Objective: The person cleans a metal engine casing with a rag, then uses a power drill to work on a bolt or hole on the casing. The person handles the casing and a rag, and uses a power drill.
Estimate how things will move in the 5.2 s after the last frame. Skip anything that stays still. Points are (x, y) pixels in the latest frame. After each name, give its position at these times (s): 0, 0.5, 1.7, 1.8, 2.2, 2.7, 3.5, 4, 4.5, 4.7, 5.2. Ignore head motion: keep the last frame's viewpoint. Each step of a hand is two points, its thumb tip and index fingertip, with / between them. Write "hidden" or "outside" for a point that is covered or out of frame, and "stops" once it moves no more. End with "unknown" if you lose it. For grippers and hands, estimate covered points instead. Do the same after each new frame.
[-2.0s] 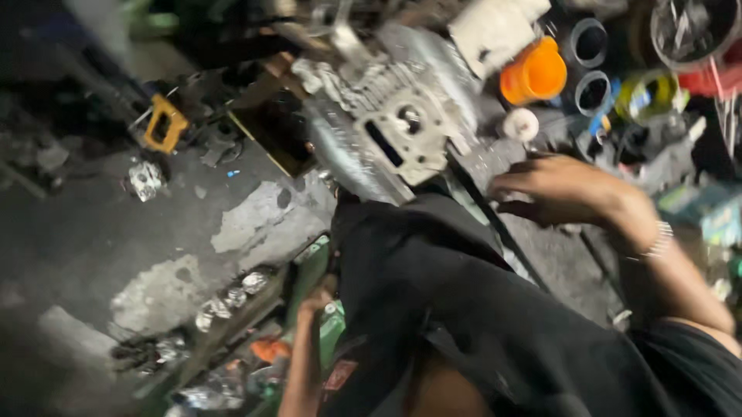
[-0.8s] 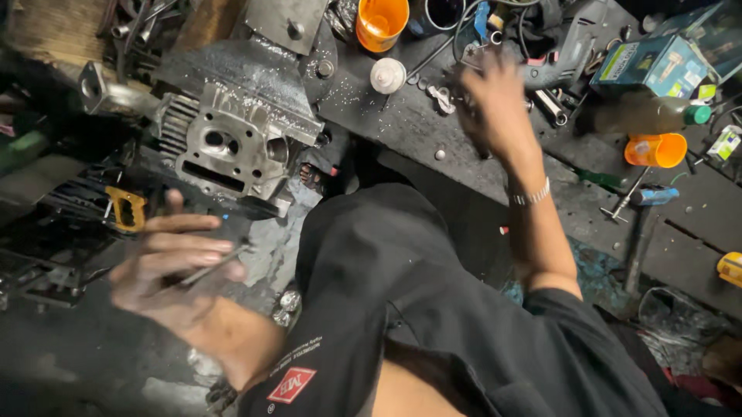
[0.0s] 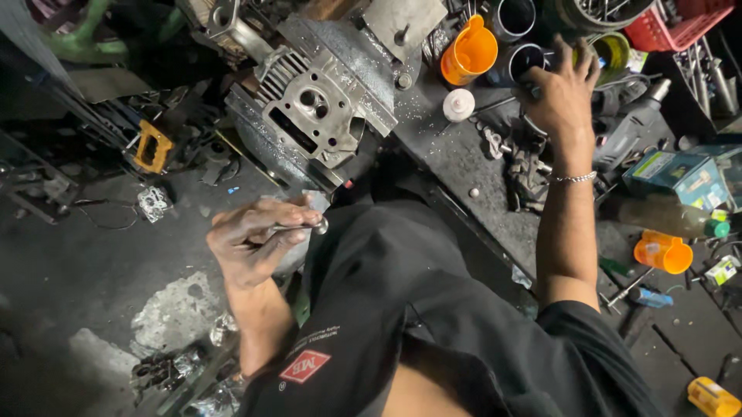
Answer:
metal engine valve: (297, 227) (298, 227) (388, 199) (397, 196) (386, 186) (381, 172) (414, 164) (421, 170) (428, 171) (423, 173) (366, 189)
left hand: (305, 228)/(295, 216) (306, 230)/(295, 217) (342, 208)/(335, 199) (374, 203)/(366, 187) (409, 185)/(404, 178) (393, 164)/(376, 166) (425, 176)/(393, 160) (435, 184)/(406, 164) (431, 182)/(408, 169) (427, 184)/(397, 173) (351, 237)/(360, 236)
right hand: (516, 97)/(525, 82) (501, 103)/(514, 84) (564, 131)/(490, 82) (532, 151)/(456, 101) (494, 181)/(429, 129) (438, 207)/(421, 132) (454, 202)/(439, 124) (434, 184)/(456, 140) (453, 205)/(453, 139) (427, 196)/(431, 151) (375, 202)/(384, 174)

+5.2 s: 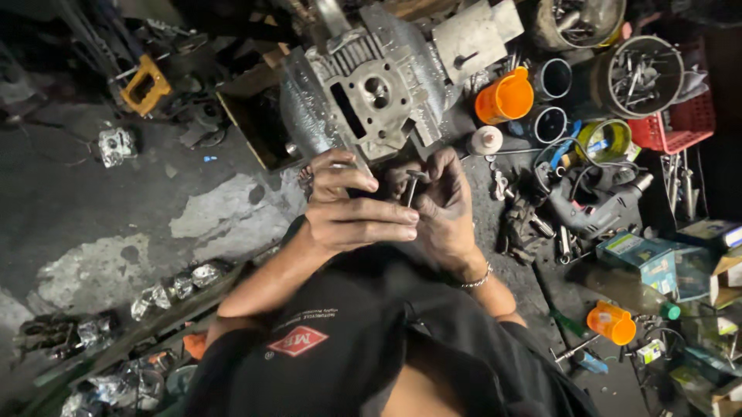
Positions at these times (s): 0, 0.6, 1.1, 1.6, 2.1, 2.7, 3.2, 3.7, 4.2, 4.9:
metal engine valve: (412, 189) (398, 95) (402, 109) (406, 122) stops
dirty gray rag: (521, 231) (521, 231) (521, 231) (521, 231) (521, 231) (521, 231) (536, 245) (557, 264) (557, 264) (564, 240)
small white squeeze bottle: (486, 140) (486, 140) (486, 140) (486, 140) (486, 140) (486, 140) (486, 140) (486, 140) (523, 172) (543, 165)
left hand: (396, 228)/(410, 229) (356, 205)/(356, 212) (348, 198)/(344, 201) (381, 198)/(374, 199) (376, 131)/(365, 125) (341, 129)/(332, 121) (311, 246)/(311, 237) (386, 227)/(392, 206) (495, 187)/(515, 151) (464, 208)/(478, 204)
right hand: (422, 204)/(432, 181) (403, 84)/(409, 62) (396, 120)/(390, 81) (415, 128)/(416, 91) (424, 123)/(400, 88) (461, 156)/(460, 122) (519, 251)/(552, 235) (506, 194)/(513, 176) (534, 226)/(545, 227) (557, 238)/(579, 223)

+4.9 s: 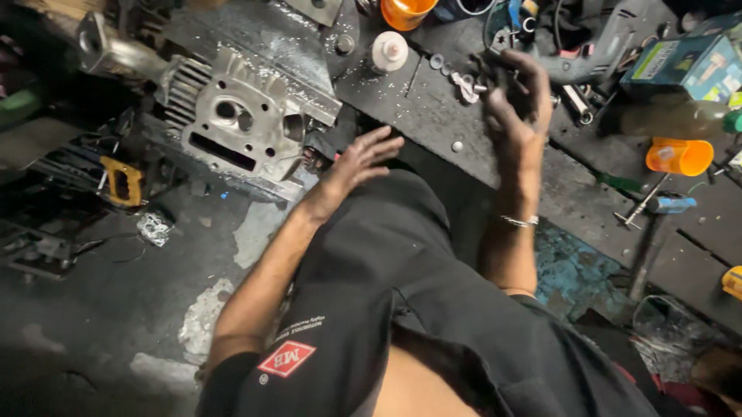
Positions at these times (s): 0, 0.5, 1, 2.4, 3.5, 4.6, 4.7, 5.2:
dirty gray rag: (506, 93) (482, 137) (514, 164) (451, 144) (507, 122) (492, 124) stops
left hand: (355, 149)/(385, 125) (381, 133)/(408, 117) (397, 144)/(450, 152) (391, 141)/(442, 145) (414, 177)/(422, 159) (262, 178)/(165, 123) (258, 182)/(169, 121) (250, 185)/(188, 117)
right hand: (489, 100)/(510, 62) (470, 157)/(481, 145) (539, 171)/(539, 170) (453, 155)/(455, 144) (498, 127)/(498, 114) (286, 132)/(269, 122) stops

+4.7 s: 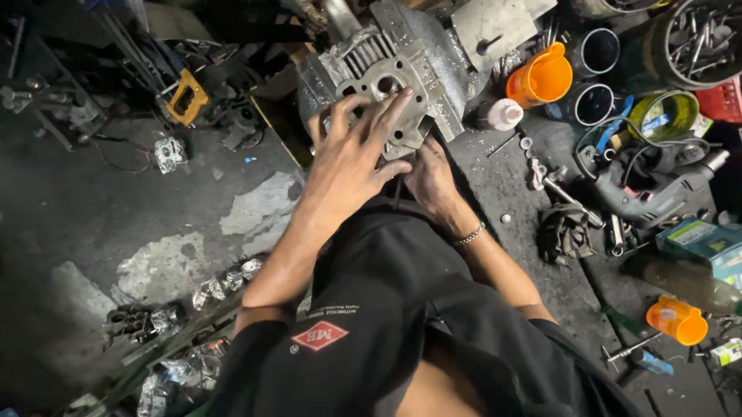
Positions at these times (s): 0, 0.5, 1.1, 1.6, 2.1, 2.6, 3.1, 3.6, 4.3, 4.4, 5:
thin dark rubber tube: (400, 189) (405, 182) hidden hidden hidden hidden hidden hidden hidden hidden (419, 174)
left hand: (409, 173)/(403, 92) (404, 172)/(422, 98) (408, 175)/(423, 94) (412, 168)/(412, 84) (411, 167)/(415, 83) (411, 169)/(417, 90) (410, 175)/(402, 95) (414, 175)/(401, 108) (434, 232)/(443, 197) (442, 268)/(457, 248) (422, 199)/(414, 180)
right hand: (415, 142)/(404, 126) (413, 140)/(407, 128) (414, 149)/(410, 137) (413, 150)/(407, 141) (417, 164)/(409, 150) (417, 159)/(411, 145) (418, 146)/(412, 145) (425, 147)/(420, 141) (424, 145)/(419, 141) (423, 148)/(421, 141) (593, 216)/(602, 208)

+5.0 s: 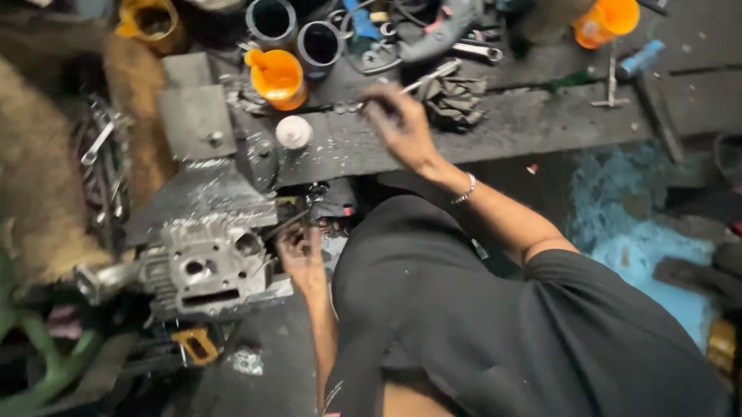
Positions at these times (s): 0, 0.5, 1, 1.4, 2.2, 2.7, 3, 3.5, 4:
plastic bottle with green cap: (543, 21) outside (279, 166) (240, 232) (187, 281) (375, 10) outside (326, 53) (294, 61)
thin dark rubber tube: (290, 222) hidden hidden hidden hidden hidden hidden (301, 197) hidden
left hand: (314, 231)/(296, 226) (283, 216)/(284, 219) (282, 205)/(272, 198) (282, 201)/(272, 195) (281, 194)/(270, 189) (291, 195)/(281, 189) (284, 203)/(273, 193) stops
right hand: (374, 108)/(369, 96) outside (304, 182)/(271, 129) (275, 232)/(239, 217) (261, 272)/(202, 281) (411, 6)/outside (410, 23)/outside (319, 76)/(339, 18) (304, 156)/(298, 136)

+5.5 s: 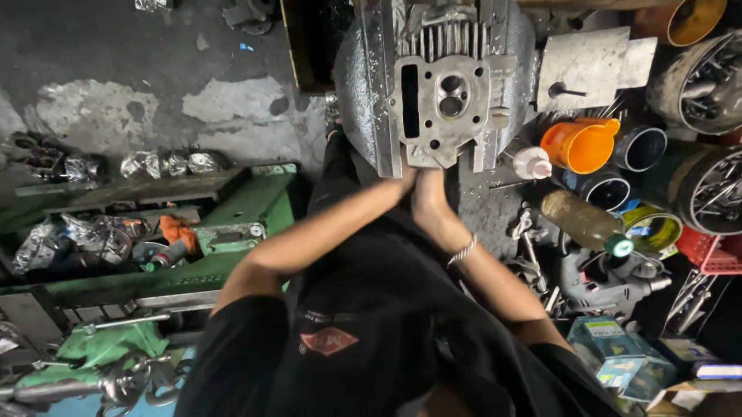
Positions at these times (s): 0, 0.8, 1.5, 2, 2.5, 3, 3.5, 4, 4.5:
metal engine valve: (451, 107) (453, 102) (459, 91) (469, 106) (459, 102) (461, 104) (454, 101) (469, 102) (472, 104)
left hand: (430, 148)/(421, 126) (422, 149)/(421, 134) (431, 152)/(428, 134) (429, 163)/(428, 148) (431, 168)/(431, 156) (427, 158)/(426, 143) (423, 156)/(424, 143) (428, 149)/(426, 133) (427, 164)/(428, 156)
right hand: (428, 147)/(423, 133) (432, 140)/(417, 128) (437, 135)/(426, 122) (437, 136)/(420, 125) (437, 131)/(418, 121) (437, 128)/(419, 117) (434, 147)/(424, 136) (437, 138)/(425, 126) (444, 147)/(427, 138)

